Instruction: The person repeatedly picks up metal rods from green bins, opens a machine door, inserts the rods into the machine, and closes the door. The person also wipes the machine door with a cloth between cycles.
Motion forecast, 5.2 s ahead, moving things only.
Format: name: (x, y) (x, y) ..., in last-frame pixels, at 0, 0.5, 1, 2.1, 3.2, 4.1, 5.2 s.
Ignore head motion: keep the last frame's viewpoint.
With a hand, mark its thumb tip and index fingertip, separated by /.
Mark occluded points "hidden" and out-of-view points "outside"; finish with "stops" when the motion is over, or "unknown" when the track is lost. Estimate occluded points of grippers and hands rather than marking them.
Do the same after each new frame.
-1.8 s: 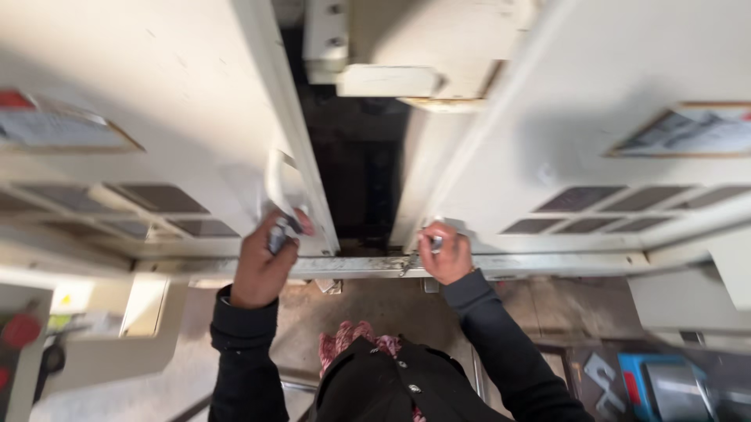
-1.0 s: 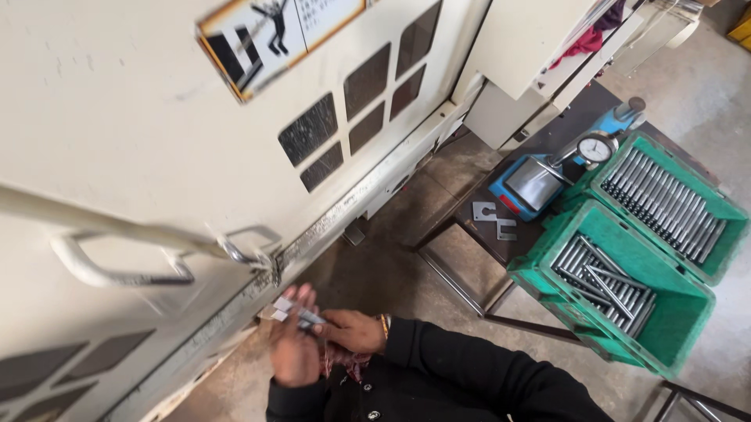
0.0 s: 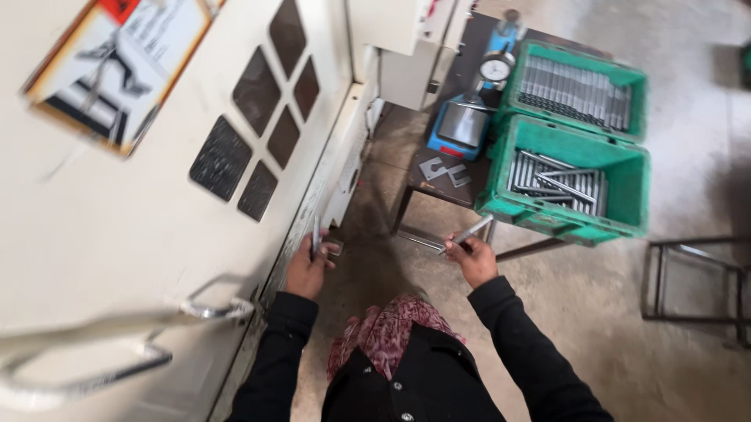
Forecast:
shiny steel rod: (468, 232) (481, 126) (471, 115) (468, 95) (469, 84) (321, 230) (312, 253)
shiny steel rod: (316, 238) (308, 210) (307, 209) (302, 201) (305, 199) (328, 226) (465, 103)
left hand: (324, 244)/(326, 229) (311, 217)/(306, 201) (309, 215)/(303, 199) (305, 208)/(299, 191) (308, 206)/(301, 189) (321, 221)/(333, 219) (315, 240)/(322, 239)
right hand: (449, 243)/(448, 238) (465, 134)/(469, 128) (458, 127)/(465, 120) (455, 106)/(461, 102) (449, 99)/(464, 88) (340, 237)/(338, 234) (451, 115)/(457, 111)

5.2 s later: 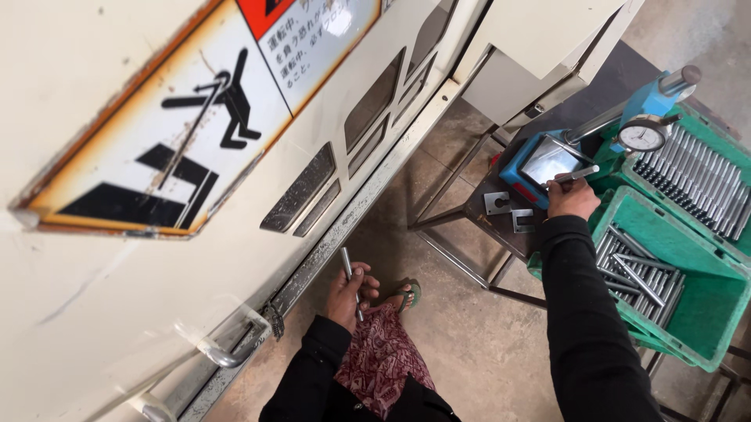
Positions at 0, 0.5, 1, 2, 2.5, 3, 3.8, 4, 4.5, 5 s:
shiny steel rod: (351, 281) (350, 284) (349, 287) (448, 253) (576, 300) (522, 270) (340, 348) (365, 385) (391, 330) (431, 322)
shiny steel rod: (571, 177) (580, 162) (583, 155) (454, 259) (589, 304) (533, 268) (360, 331) (390, 367) (414, 313) (473, 313)
flat metal snap gauge with keyhole slot: (498, 203) (498, 203) (498, 203) (498, 203) (490, 201) (465, 204) (339, 356) (321, 343) (398, 341) (408, 328)
left hand: (359, 269)/(366, 269) (358, 270)/(365, 271) (356, 272)/(363, 273) (452, 241)/(461, 243) (488, 203)/(462, 187) (462, 200)/(458, 192) (330, 315)/(350, 321) (311, 320)/(330, 322) (377, 305)/(397, 305) (387, 304)/(399, 297)
right hand: (550, 182)/(558, 180) (556, 169)/(563, 166) (560, 162)/(567, 161) (450, 267)/(451, 260) (575, 296)/(565, 293) (527, 272)/(515, 268) (348, 360)/(352, 346) (372, 394)/(359, 373) (410, 328)/(411, 326) (453, 325)/(447, 325)

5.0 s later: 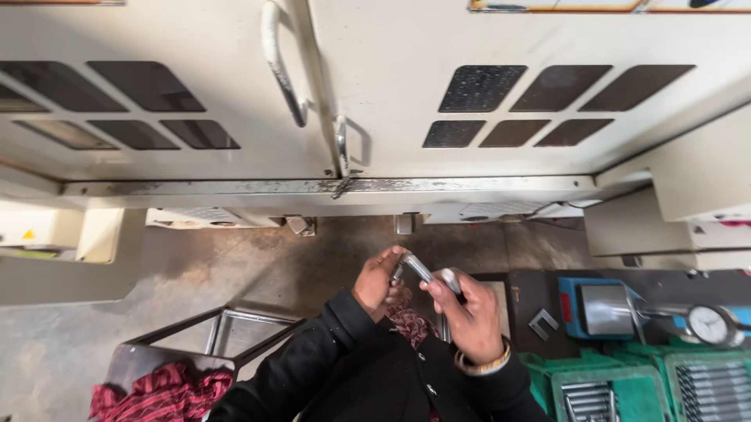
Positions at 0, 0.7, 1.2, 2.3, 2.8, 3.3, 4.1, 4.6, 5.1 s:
shiny steel rod: (420, 271) (450, 317) (425, 284) (573, 400) outside hidden hidden hidden hidden
shiny steel rod: (451, 293) (459, 311) (445, 281) (579, 410) outside hidden hidden hidden hidden
flat metal snap gauge with keyhole slot: (399, 270) (405, 270) (419, 294) (388, 288) (371, 274) (457, 303) (523, 294) (534, 287) (544, 280)
red patterned cloth: (162, 396) (162, 396) (162, 396) (162, 396) (162, 396) (162, 396) (162, 396) (162, 396) (189, 385)
left hand: (398, 251)/(410, 256) (398, 249)/(409, 257) (419, 264)/(432, 281) (385, 268)/(391, 280) (368, 260)/(375, 270) (450, 300)/(461, 288) (341, 321)/(346, 314) (254, 352)/(250, 347) (272, 353)/(271, 346)
right hand: (432, 284)/(426, 286) (422, 297)/(442, 300) (431, 296)/(438, 280) (600, 416)/(591, 401) outside (521, 346)/(521, 327) (515, 292)/(520, 282) (407, 313)/(406, 301) (395, 316)/(390, 306)

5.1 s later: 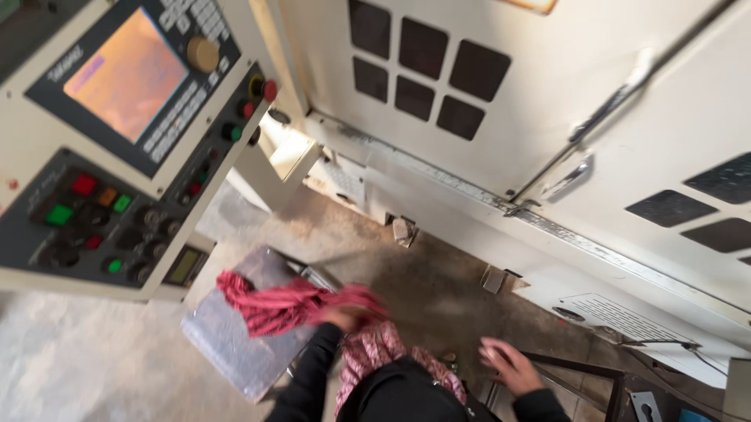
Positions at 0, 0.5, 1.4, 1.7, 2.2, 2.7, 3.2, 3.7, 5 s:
cream sliding machine door with long white handle: (469, 64) (469, 64) (469, 64) (469, 64) (469, 64) (469, 64) (469, 64) (469, 64) (498, 51)
red patterned cloth: (299, 305) (490, 328) (544, 247) (566, 256) (605, 261) (595, 258) (600, 227) (625, 234) (388, 241)
left hand: (371, 318)/(371, 313) (472, 347)/(481, 289) (518, 217)/(527, 209) (549, 275)/(569, 251) (614, 278)/(578, 284) (573, 205)/(574, 181) (559, 224)/(557, 208) (560, 248)/(555, 215) (622, 122)/(621, 101)
right hand: (491, 350)/(486, 340) (459, 303)/(453, 300) (532, 243)/(530, 214) (560, 257)/(534, 231) (571, 251)/(553, 242) (557, 255)/(544, 228) (564, 230)/(570, 199) (600, 235)/(580, 221) (577, 328)/(583, 317)

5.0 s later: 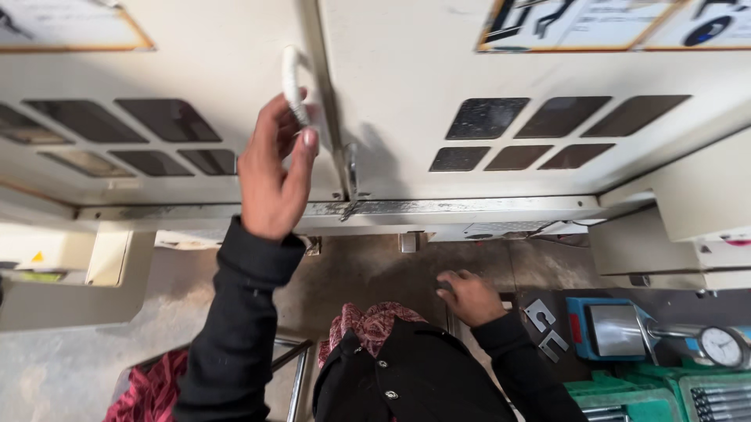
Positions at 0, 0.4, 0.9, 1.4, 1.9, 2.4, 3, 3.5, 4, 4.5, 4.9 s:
cream sliding machine door with long white handle: (164, 88) (133, 84) (93, 74) (68, 29) outside outside outside outside outside outside outside
cream sliding machine door with short chrome handle: (516, 88) (516, 88) (486, 51) (495, 17) outside outside outside outside outside outside (504, 4)
left hand: (306, 134)/(298, 107) (326, 116)/(330, 113) (336, 117)/(339, 112) (340, 118)/(344, 114) (341, 120)/(345, 115) (342, 119)/(346, 113) (343, 115)/(347, 112) (344, 119)/(346, 112) stops
right hand: (439, 291)/(442, 276) (413, 225)/(410, 218) (323, 168)/(326, 144) (324, 166)/(326, 141) (324, 164)/(325, 139) (324, 164)/(327, 139) (330, 157)/(333, 135) (334, 149)/(337, 132) (339, 143)/(337, 122) (375, 129)/(358, 120) (371, 123)/(360, 116)

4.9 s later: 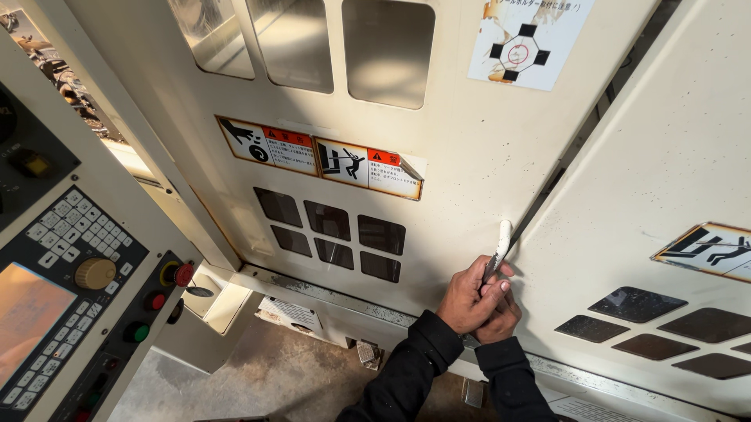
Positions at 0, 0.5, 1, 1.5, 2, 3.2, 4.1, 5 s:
cream sliding machine door with short chrome handle: (657, 229) (648, 231) (643, 230) (644, 229) (659, 232) (680, 238) (654, 237) (648, 238)
left hand: (506, 282)/(508, 273) (506, 285)/(507, 273) (507, 285)/(508, 273) (507, 285)/(508, 273) (500, 280)/(505, 280) (479, 271)/(503, 282) (444, 334)/(442, 290) (450, 338)/(425, 289)
right hand: (495, 276)/(486, 266) (499, 288)/(498, 276) (499, 289)/(499, 276) (501, 283)/(495, 271) (465, 290)/(471, 279) (469, 297)/(472, 290) (468, 299)/(472, 298) (468, 296)/(472, 300)

